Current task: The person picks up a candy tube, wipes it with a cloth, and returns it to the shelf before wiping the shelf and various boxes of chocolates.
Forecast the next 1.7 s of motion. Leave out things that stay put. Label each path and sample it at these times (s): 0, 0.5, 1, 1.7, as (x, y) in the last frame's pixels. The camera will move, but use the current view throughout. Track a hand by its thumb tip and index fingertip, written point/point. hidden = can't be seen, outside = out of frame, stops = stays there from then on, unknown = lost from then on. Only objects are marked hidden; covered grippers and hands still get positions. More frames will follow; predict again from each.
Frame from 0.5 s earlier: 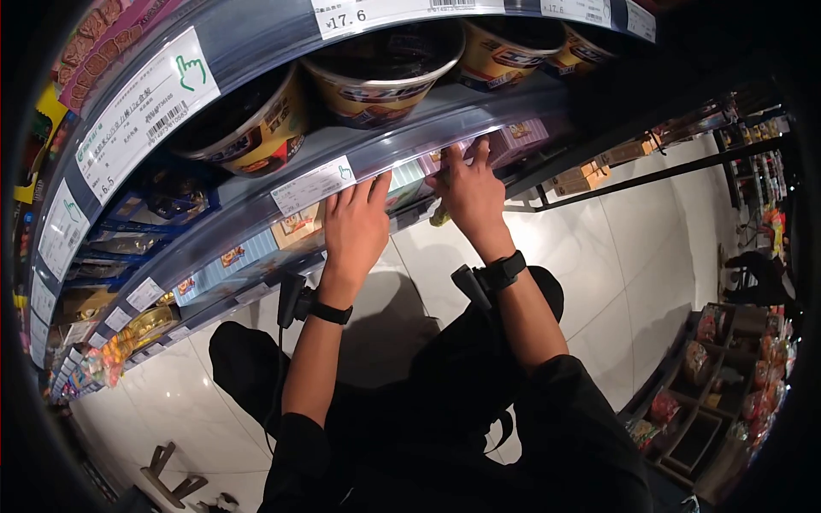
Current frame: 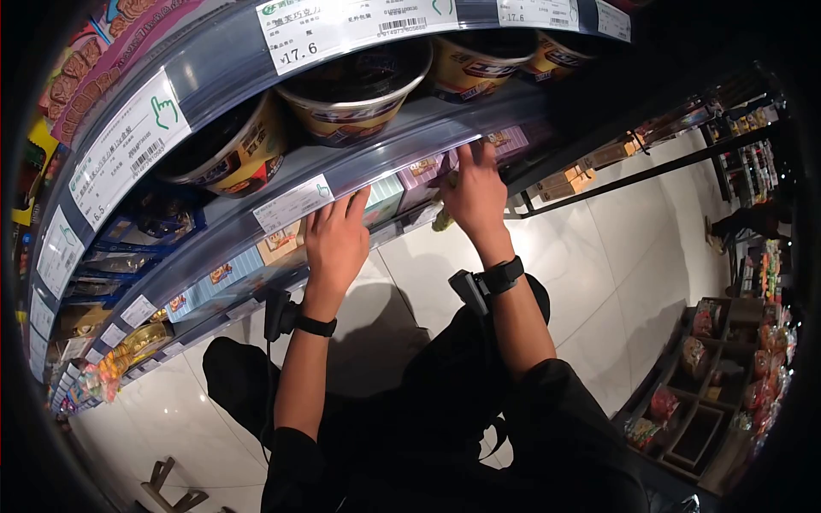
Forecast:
green cloth: (443, 217) (474, 191) (469, 199) (387, 240)
left hand: (358, 221)/(369, 185) (359, 220)/(371, 185) (357, 223)/(369, 186) (347, 236)/(359, 190)
right hand: (449, 188)/(459, 149) (484, 164)/(502, 128) (478, 165)/(491, 131) (392, 204)/(394, 195)

